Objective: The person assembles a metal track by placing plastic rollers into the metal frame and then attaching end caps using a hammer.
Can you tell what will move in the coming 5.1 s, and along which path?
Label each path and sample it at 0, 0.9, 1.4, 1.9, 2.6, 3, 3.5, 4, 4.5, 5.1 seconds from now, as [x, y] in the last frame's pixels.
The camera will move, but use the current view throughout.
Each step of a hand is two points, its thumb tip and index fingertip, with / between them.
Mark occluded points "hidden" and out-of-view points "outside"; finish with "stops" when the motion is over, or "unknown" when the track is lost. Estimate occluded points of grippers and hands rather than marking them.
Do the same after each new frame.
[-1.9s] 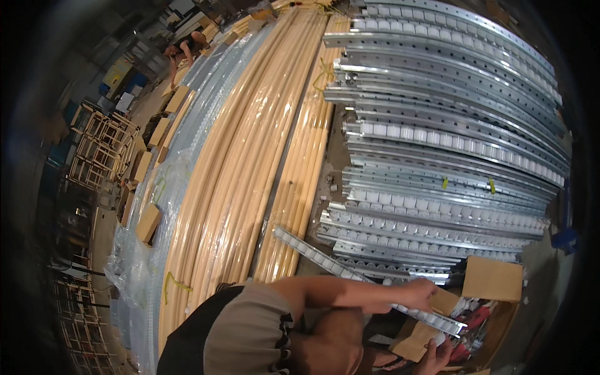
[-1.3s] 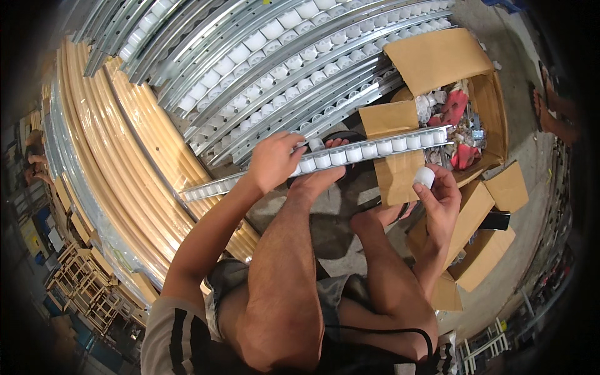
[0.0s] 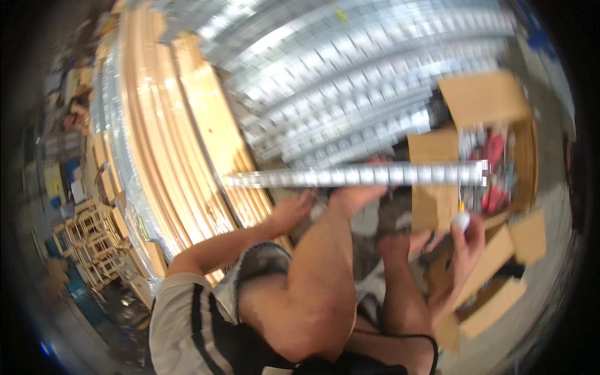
metal track with white rollers: [347, 175] [347, 175] [355, 168] [356, 170] [356, 175] [354, 177] [355, 175] [355, 177] [364, 183] [353, 180]
white plastic roller: [461, 221] [449, 209] [451, 204] [444, 197] [446, 191] [448, 193] [455, 198] [456, 202] [464, 194] [469, 212]
left hand: [305, 212]/[312, 200] [423, 176]/[430, 150] [381, 182]/[384, 159] [380, 179]/[388, 159] [375, 186]/[373, 169] [368, 188]/[368, 168] [385, 191]/[392, 166] [394, 190]/[403, 165] [397, 192]/[400, 174] [382, 188]/[390, 163]
right hand: [458, 226]/[466, 214] [444, 214]/[453, 202] [444, 210]/[453, 198] [439, 201]/[442, 192] [444, 196]/[444, 194] [446, 195]/[445, 194] [449, 206]/[449, 201] [453, 218]/[455, 205] [459, 199]/[465, 184] [464, 219]/[474, 204]

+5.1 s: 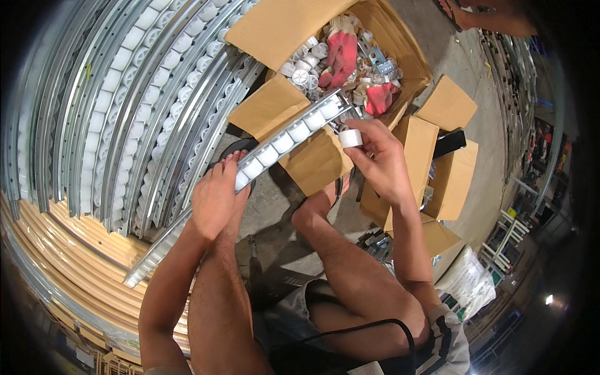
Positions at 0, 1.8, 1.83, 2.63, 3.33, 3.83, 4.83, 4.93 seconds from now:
metal track with white rollers: [230, 186] [204, 210] [203, 210] [201, 199] [209, 197] [95, 245] [48, 324] [63, 326]
white plastic roller: [351, 139] [362, 105] [361, 104] [355, 117] [340, 122] [557, 285] hidden hidden
left hand: [247, 185]/[234, 157] [181, 219]/[202, 206] [183, 217]/[202, 205] [182, 203]/[200, 198] [192, 196]/[203, 190] [82, 251]/[86, 229] [89, 351]/[51, 325] [95, 354]/[60, 330]
right hand: [350, 151]/[351, 126] [364, 112]/[362, 103] [363, 112]/[361, 103] [357, 122]/[352, 112] [339, 135]/[340, 122] [535, 308]/[558, 258] unknown

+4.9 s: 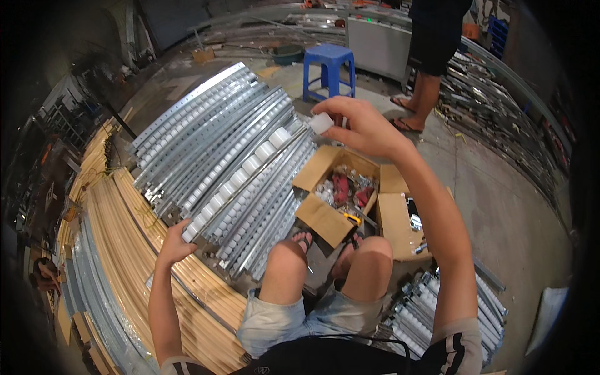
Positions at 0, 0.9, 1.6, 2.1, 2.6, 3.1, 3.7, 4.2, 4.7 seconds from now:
metal track with white rollers: [206, 216] [210, 219] [209, 225] [210, 226] [211, 231] [237, 250] [264, 273] [276, 274] [274, 269]
white plastic roller: [321, 123] [319, 138] [314, 148] [309, 147] [306, 154] [336, 164] [349, 201] hidden hidden
left hand: [194, 245]/[194, 222] [194, 249]/[194, 225] [194, 254]/[192, 228] [194, 255]/[194, 229] [195, 259]/[196, 234] [220, 269]/[220, 249] [250, 286]/[250, 273] [258, 291]/[253, 281] [261, 285]/[255, 272]
right hand: [329, 133]/[316, 111] [327, 145]/[322, 127] [322, 157]/[321, 138] [316, 156]/[314, 135] [315, 161]/[313, 145] [339, 173]/[342, 163] [351, 204]/[351, 198] [355, 186]/[357, 179] [357, 186]/[363, 179]

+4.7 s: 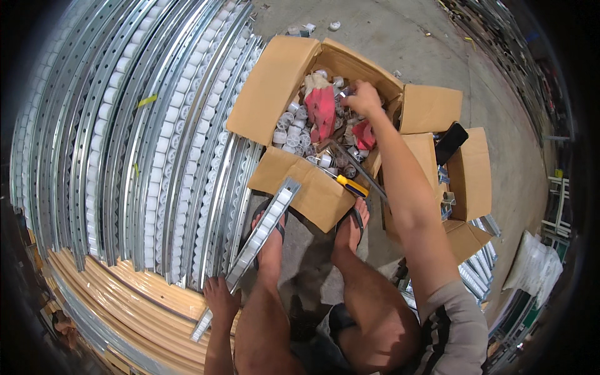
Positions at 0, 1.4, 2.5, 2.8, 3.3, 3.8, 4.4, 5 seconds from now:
metal track with white rollers: [244, 261] [269, 235] [262, 245] [261, 241] [257, 234] [257, 234] [253, 239] [252, 242]
metal end cap: [348, 92] [303, 176] [298, 172] [298, 173] [296, 173] [296, 175] [296, 173] [298, 179]
left hand: [237, 292]/[223, 278] [286, 241]/[268, 224] [296, 219]/[273, 199] [300, 210]/[271, 203] [295, 209]/[263, 206] [294, 210]/[263, 208] [296, 207]/[265, 204] [297, 208]/[269, 205]
right hand: [344, 103]/[350, 88] [316, 192]/[291, 168] [307, 187]/[291, 168] [307, 190]/[288, 164] [303, 190]/[282, 162] [308, 194]/[279, 171] [290, 174]/[284, 169] [293, 181]/[287, 172]

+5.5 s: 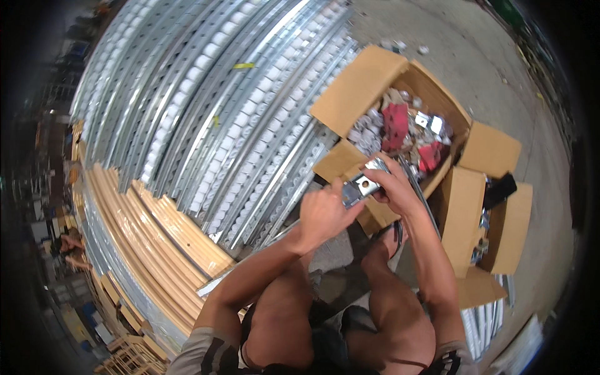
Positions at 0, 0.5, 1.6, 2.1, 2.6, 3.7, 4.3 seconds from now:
metal track with white rollers: [300, 228] [290, 236] [273, 244] [271, 244] [274, 241] stops
metal end cap: [370, 177] [376, 179] [381, 169] [390, 163] [391, 155] [386, 159] [385, 162]
left hand: [361, 201]/[338, 189] [370, 205]/[345, 191] [377, 197]/[359, 172] [373, 196]/[362, 169] [372, 192]/[361, 164] stops
right hand: [366, 171]/[364, 167] [373, 175]/[373, 169] [384, 159]/[380, 158] [398, 153]/[388, 149] [419, 164]/[416, 154] [413, 193]/[426, 178] [439, 188]/[438, 182]

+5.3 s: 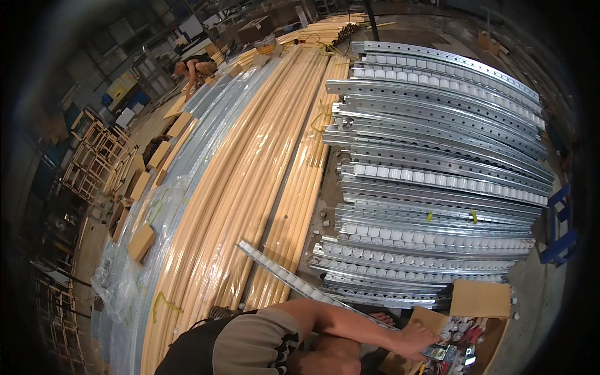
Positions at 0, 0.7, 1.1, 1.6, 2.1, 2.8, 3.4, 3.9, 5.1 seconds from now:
metal track with white rollers: [342, 307] [337, 306] [390, 338] [396, 336] [394, 339] [395, 338] [390, 340] [384, 336] [357, 323]
metal end cap: [443, 352] [440, 358] [435, 353] [428, 347] [431, 348] [430, 351] [430, 356] [432, 357] hidden
hammer with metal handle: hidden [444, 374] outside outside outside outside [445, 356] [447, 361] outside
left hand: [416, 358]/[434, 339] [415, 357]/[428, 341] [416, 357]/[424, 339] [411, 354]/[422, 339] [412, 354]/[423, 339] [413, 352]/[423, 339] [406, 357]/[415, 341] [396, 347]/[415, 336] [371, 340]/[390, 322]
right hand: outside outside outside outside outside outside [439, 355]/[434, 357] [441, 357]/[441, 360] outside

